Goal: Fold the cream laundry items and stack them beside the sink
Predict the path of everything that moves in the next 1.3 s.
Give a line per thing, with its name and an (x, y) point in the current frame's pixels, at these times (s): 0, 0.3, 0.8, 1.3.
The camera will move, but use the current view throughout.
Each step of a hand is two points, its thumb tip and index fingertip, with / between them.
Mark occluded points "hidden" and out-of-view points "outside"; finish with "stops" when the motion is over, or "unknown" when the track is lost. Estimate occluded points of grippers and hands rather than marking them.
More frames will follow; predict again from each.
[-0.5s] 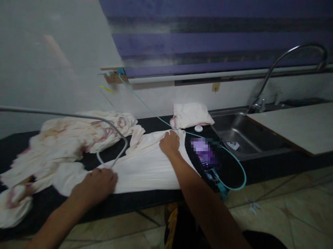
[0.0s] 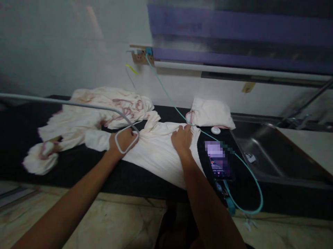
cream pants: (153, 152) (152, 154) (149, 161) (149, 156)
left hand: (135, 135)/(130, 137) (139, 137)/(136, 140) (163, 146)/(154, 148) (173, 155)/(165, 158)
right hand: (177, 132)/(179, 129) (174, 132)/(176, 127) (174, 134)/(173, 133) (174, 134)/(173, 132)

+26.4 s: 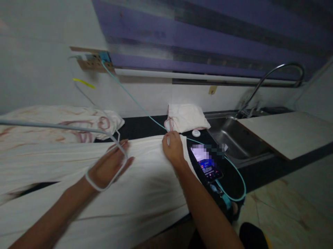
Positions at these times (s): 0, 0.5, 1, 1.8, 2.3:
cream pants: (112, 190) (114, 190) (111, 190) (106, 191) (104, 191)
right hand: (165, 137)/(163, 138) (166, 135)/(167, 147) unknown

